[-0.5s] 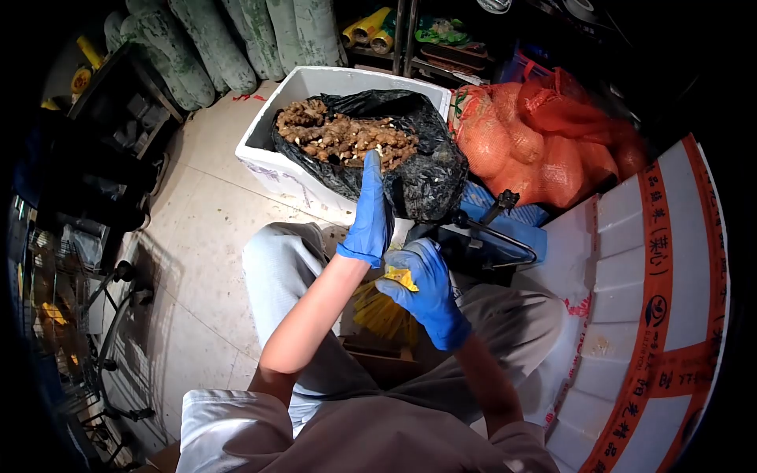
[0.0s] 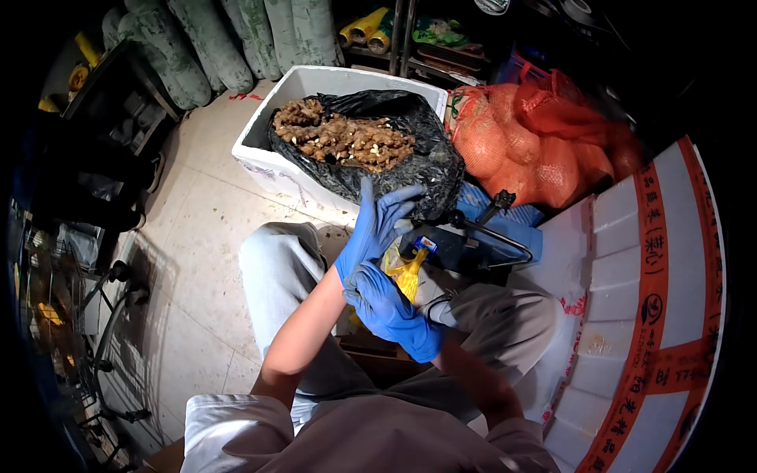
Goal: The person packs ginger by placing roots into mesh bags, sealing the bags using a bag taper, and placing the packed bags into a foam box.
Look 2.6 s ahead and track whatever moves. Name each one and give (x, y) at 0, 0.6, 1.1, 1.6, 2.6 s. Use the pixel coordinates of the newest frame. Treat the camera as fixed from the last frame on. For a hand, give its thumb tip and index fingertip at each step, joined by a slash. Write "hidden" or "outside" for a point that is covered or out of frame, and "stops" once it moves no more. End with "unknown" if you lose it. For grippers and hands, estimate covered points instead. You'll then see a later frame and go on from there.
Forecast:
bundle of yellow mesh bags: (401, 284) (401, 284) (398, 279) (402, 280) (412, 247)
left hand: (373, 180)/(411, 183) (346, 199)/(367, 201) (370, 239)/(379, 239) (385, 235)/(393, 236) (395, 247)/(409, 256)
right hand: (350, 296)/(352, 288) (424, 256)/(426, 258) (429, 246)/(430, 248) (424, 243)/(428, 234) (430, 240)/(430, 238)

